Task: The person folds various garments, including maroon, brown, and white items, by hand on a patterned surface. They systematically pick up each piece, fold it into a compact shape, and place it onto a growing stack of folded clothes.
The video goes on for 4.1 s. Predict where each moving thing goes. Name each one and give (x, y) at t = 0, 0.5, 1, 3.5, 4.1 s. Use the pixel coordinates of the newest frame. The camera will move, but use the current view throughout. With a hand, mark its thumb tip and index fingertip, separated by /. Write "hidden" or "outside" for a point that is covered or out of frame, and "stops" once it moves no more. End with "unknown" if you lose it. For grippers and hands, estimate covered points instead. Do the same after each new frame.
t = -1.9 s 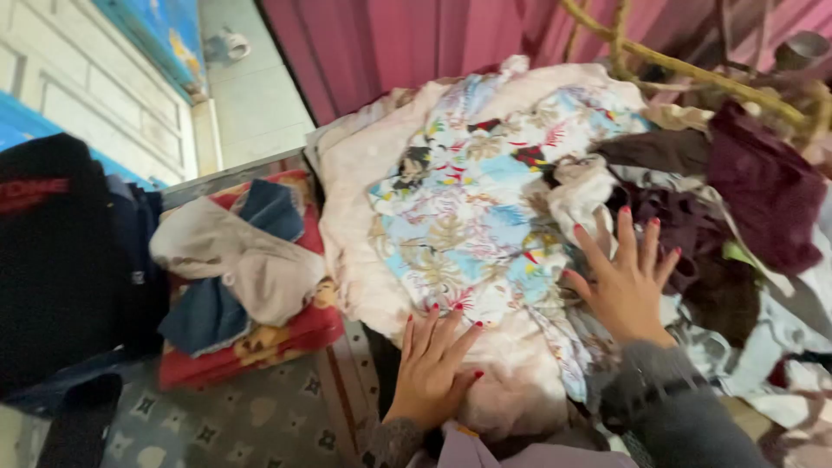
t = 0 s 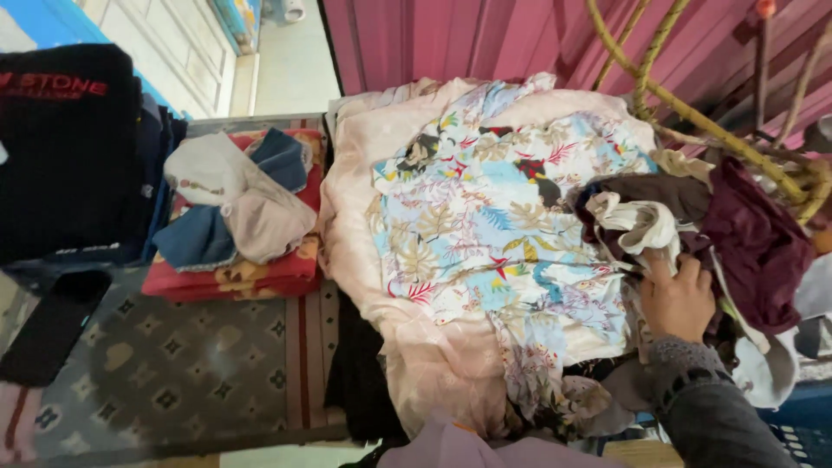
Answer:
maroon underwear: (754, 241) (754, 241) (754, 241) (815, 259) (556, 126)
crumpled off-white garment: (637, 226) (633, 234) (585, 239) (576, 244) (576, 244)
right hand: (656, 281)/(653, 252) (640, 288)/(648, 265) (600, 301)/(604, 271) outside/(794, 242) (692, 174)/(678, 165)

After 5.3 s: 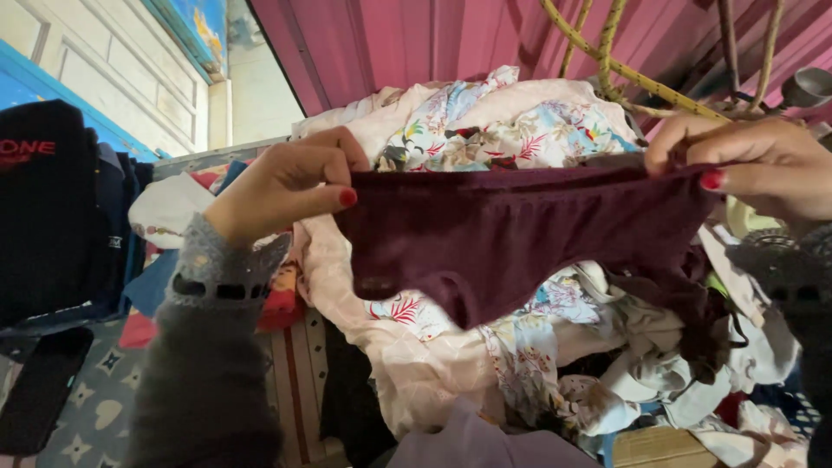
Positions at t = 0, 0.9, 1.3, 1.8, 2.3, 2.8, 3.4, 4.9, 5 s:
maroon underwear: (507, 237) (487, 246) (453, 260) (451, 308) (441, 275) (413, 235) (295, 282) (203, 256) (206, 257)
left hand: (352, 202)/(335, 210) (334, 168)/(353, 139) (368, 204)/(378, 194) (371, 360)/(377, 349) (353, 254)/(353, 228) (434, 251)/(411, 204) (215, 258)/(224, 237) (210, 354)/(207, 332) (219, 357)/(213, 335)
right hand: (710, 173)/(695, 199) (640, 153)/(633, 136) (531, 199)/(523, 186) (552, 351)/(539, 340) (547, 257)/(534, 242) (435, 224)/(437, 203) (380, 226)/(377, 224) (254, 322)/(238, 305) (264, 319)/(246, 299)

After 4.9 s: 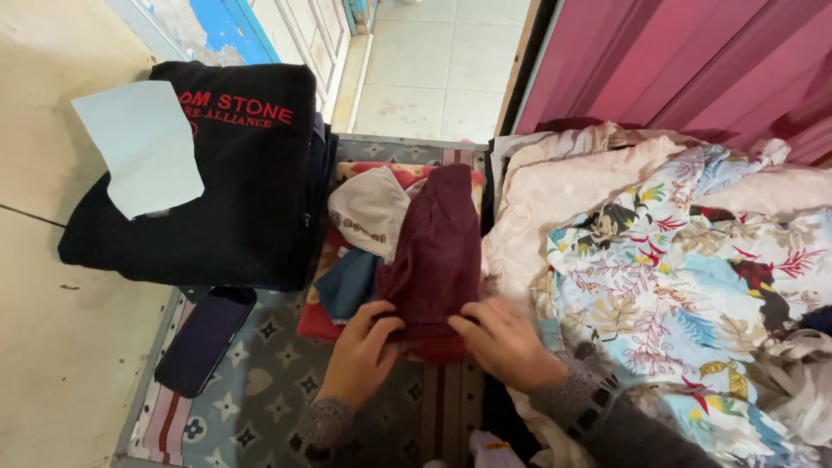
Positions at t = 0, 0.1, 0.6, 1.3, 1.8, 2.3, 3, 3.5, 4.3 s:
maroon underwear: (435, 254) (434, 253) (437, 250) (437, 251) (442, 265) (442, 263) (431, 270) (435, 252) (435, 252)
left hand: (392, 343)/(399, 322) (398, 348)/(402, 327) (466, 326)/(473, 294) (477, 340)/(474, 303) (435, 294)/(418, 254) (444, 297)/(425, 259) (468, 346)/(457, 309) (475, 345)/(458, 299) (516, 373)/(516, 330)
right hand: (459, 336)/(453, 314) (465, 333)/(459, 310) (456, 176)/(448, 166) (464, 171)/(460, 165) (411, 213)/(404, 177) (407, 204)/(403, 168) (419, 218)/(413, 182) (710, 346)/(721, 301) outside

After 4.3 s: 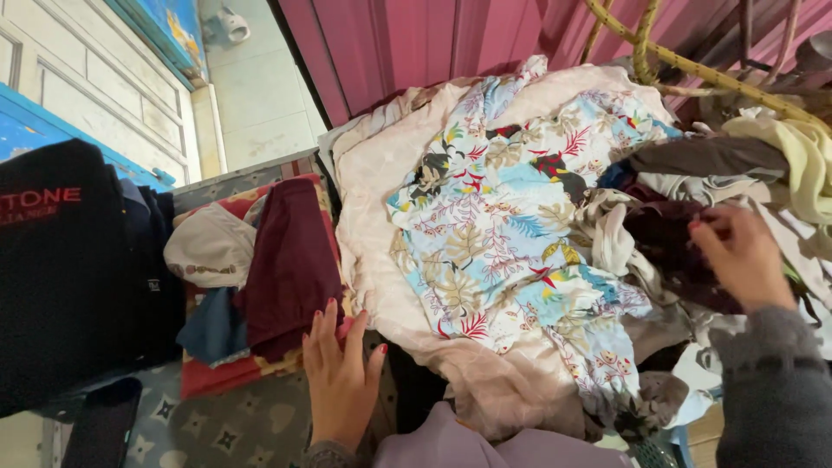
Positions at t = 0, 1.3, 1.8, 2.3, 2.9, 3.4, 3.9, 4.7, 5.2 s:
brown underwear: (709, 156) (486, 298) (496, 297) (501, 310) (478, 317) (500, 309) (452, 342) (389, 131) (429, 219)
left hand: (383, 347)/(362, 310) (458, 353)/(452, 344) (463, 368)/(457, 361) (444, 353)/(447, 340) (434, 311)/(430, 302) (416, 324)/(409, 301) (352, 396)/(341, 389) (316, 316)/(307, 293) (260, 237)/(259, 219)
right hand: (701, 229)/(713, 218) (518, 299)/(494, 280) (542, 288)/(542, 276) (549, 273)/(563, 279) (508, 278)/(503, 263) (528, 270)/(511, 271) (551, 273)/(527, 270) (527, 193)/(516, 180) (545, 127)/(546, 119)

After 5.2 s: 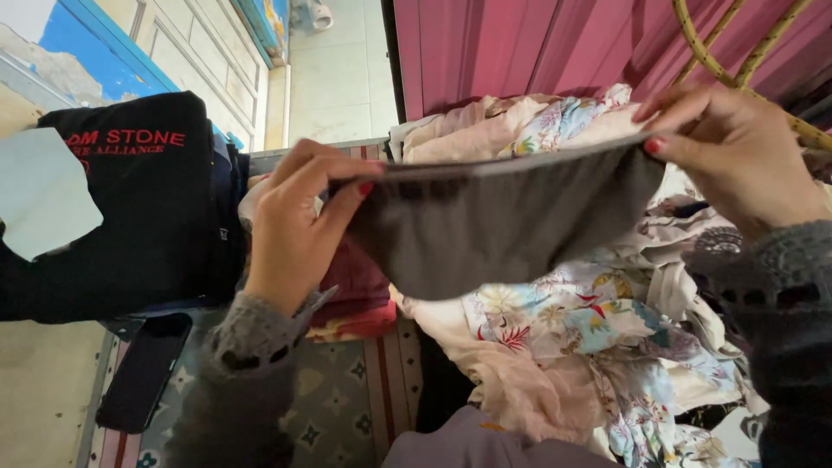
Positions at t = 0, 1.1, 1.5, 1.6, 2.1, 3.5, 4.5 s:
brown underwear: (494, 221) (548, 271) (550, 272) (549, 271) (552, 268) (269, 232) (289, 252)
left hand: (368, 195)/(374, 178) (512, 251)/(501, 254) (498, 227)/(490, 216) (497, 221)/(487, 212) (504, 230)/(489, 215) (222, 329)/(212, 319) (297, 309)/(270, 282)
right hand: (659, 149)/(664, 141) (582, 319)/(564, 317) (610, 284)/(576, 292) (610, 287)/(579, 293) (610, 281)/(641, 254) (303, 192)/(281, 189) (241, 216)/(221, 200)

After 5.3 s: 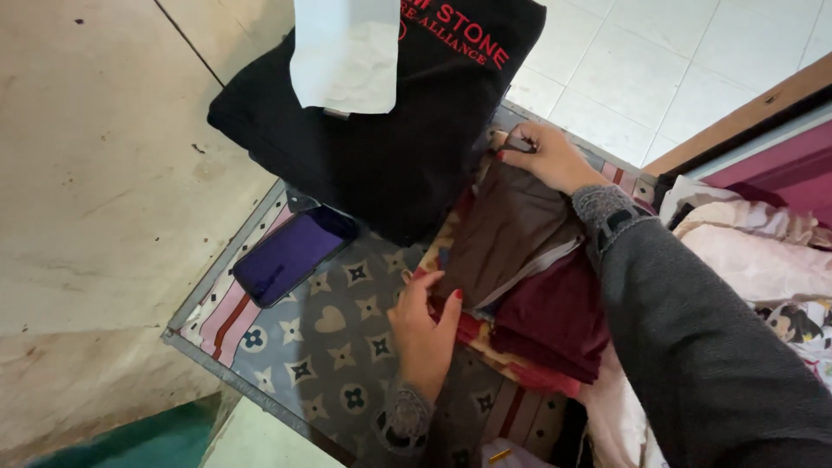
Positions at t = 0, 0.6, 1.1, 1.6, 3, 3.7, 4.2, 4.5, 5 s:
brown underwear: (510, 234) (511, 231) (526, 219) stops
purple underwear with white trim: outside outside outside outside outside outside outside (797, 455) outside
light beige underwear: outside outside outside outside (686, 460) (771, 413) stops
left hand: (456, 297)/(442, 276) (472, 298)/(459, 265) (524, 330)/(515, 278) (579, 294)/(582, 245) (644, 437)/(648, 413) outside outside (783, 419)/(823, 404) (701, 465)/(731, 450)
right hand: (506, 156)/(515, 153) (510, 152)/(514, 114) (580, 187)/(590, 135) outside outside outside outside outside outside

